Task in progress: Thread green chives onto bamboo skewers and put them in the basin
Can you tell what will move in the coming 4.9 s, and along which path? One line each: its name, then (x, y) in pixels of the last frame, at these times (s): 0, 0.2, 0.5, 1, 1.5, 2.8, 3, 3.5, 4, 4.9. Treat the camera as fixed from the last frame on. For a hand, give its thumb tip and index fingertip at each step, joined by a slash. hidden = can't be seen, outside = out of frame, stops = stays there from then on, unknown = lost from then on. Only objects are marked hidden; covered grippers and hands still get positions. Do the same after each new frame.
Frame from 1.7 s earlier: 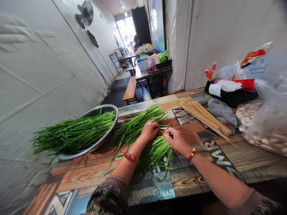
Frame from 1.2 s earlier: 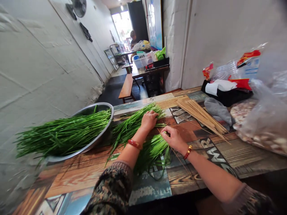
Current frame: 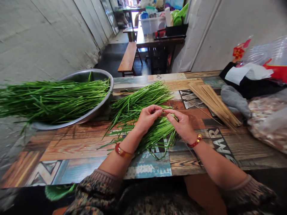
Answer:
right hand: (168, 116)/(164, 112) (169, 116)/(164, 112) (168, 116)/(164, 112) (168, 116)/(163, 113) (168, 117)/(163, 112) (169, 117)/(164, 112) (169, 117)/(164, 113) (168, 117)/(167, 107) (169, 117)/(165, 107) (168, 117)/(164, 113)

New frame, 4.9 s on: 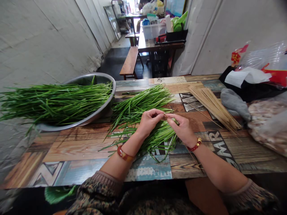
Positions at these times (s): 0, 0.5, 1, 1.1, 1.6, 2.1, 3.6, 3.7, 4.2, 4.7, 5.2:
single green chive stalk: hidden hidden hidden hidden hidden hidden hidden hidden hidden (154, 106) (163, 112)
left hand: (166, 115)/(165, 115) (166, 115)/(166, 115) (166, 115)/(166, 115) (167, 115)/(166, 116) (168, 116)/(166, 116) (168, 117)/(166, 119) (167, 122)/(165, 124) (167, 122)/(165, 124) (157, 105)/(157, 103) (159, 105)/(158, 107) (163, 113)/(164, 112)

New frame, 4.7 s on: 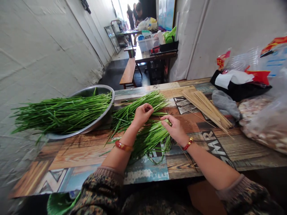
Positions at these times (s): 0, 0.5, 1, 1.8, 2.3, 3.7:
single green chive stalk: (149, 111) (157, 116) (158, 116) (157, 116) (157, 117) hidden
left hand: (153, 110)/(153, 111) (157, 116)/(159, 116) (157, 118)/(159, 119) (156, 117)/(159, 117) (157, 118)/(159, 119) (159, 122)/(161, 122)
right hand: (163, 122)/(161, 120) (163, 121)/(159, 118) (163, 121)/(160, 118) (163, 122)/(159, 117) (163, 122)/(160, 119) (169, 116)/(165, 111)

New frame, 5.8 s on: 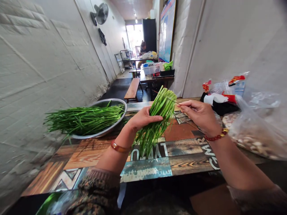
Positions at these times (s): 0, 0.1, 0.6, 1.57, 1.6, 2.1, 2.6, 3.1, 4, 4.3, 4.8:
bunch of green chives on a bamboo skewer: (157, 116) (156, 120) (148, 139) (150, 141) (150, 141) (155, 140) (155, 142) (152, 142) (155, 141) stops
single green chive stalk: hidden hidden hidden hidden hidden hidden hidden (143, 123) (155, 124) (160, 125) (161, 126)
left hand: (165, 120)/(164, 114) (163, 121)/(162, 118) (154, 126)/(152, 122) (161, 130)/(162, 131) (161, 130)/(162, 131) (162, 126)/(161, 131) (162, 129)/(161, 132) (146, 117)/(146, 119) (155, 123)/(156, 124) (161, 126)/(161, 126) (161, 127)/(162, 128)
right hand: (180, 107)/(177, 107) (177, 112)/(175, 112) (166, 131)/(166, 133) (164, 135)/(164, 139) (164, 135)/(165, 138) (165, 131)/(165, 131) (163, 131)/(163, 128) stops

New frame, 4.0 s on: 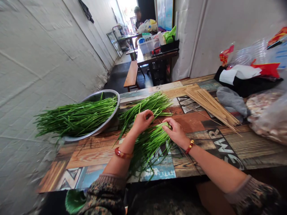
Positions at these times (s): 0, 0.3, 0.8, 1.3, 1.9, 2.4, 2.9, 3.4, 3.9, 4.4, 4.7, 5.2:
single green chive stalk: (152, 118) (158, 119) (159, 120) (159, 120) (159, 121) (159, 121) (160, 122) hidden hidden hidden hidden hidden
left hand: (153, 117)/(153, 118) (159, 121)/(159, 121) (160, 122)/(161, 122) (159, 121)/(160, 122) (160, 122)/(161, 123) (159, 122)/(160, 124) (159, 123)/(160, 125) (158, 122)/(160, 125) (156, 119)/(156, 119) (160, 121)/(160, 121) stops
right hand: (164, 126)/(163, 124) (165, 126)/(162, 122) (164, 125)/(161, 122) (164, 126)/(160, 122) (164, 126)/(161, 122) (164, 126)/(162, 116) (164, 126)/(164, 119) (164, 125)/(164, 121) (164, 125)/(164, 119) (164, 125)/(163, 122) stops

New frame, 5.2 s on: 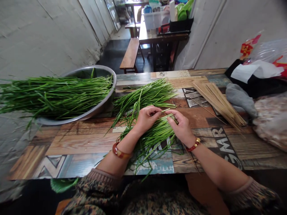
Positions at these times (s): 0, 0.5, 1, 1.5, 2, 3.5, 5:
bunch of green chives on a bamboo skewer: (157, 133) (157, 133) (157, 133) (157, 133) (157, 133) (144, 126) (141, 145)
left hand: (162, 113)/(163, 114) (162, 113)/(163, 113) (162, 113)/(164, 114) (162, 114)/(164, 114) (162, 115)/(164, 117) (144, 101)/(142, 99) (125, 111)/(151, 111)
right hand: (169, 118)/(166, 113) (169, 118)/(166, 113) (169, 118)/(166, 113) (168, 118)/(167, 112) (169, 118)/(168, 111) (184, 111)/(174, 108) (195, 119)/(184, 127)

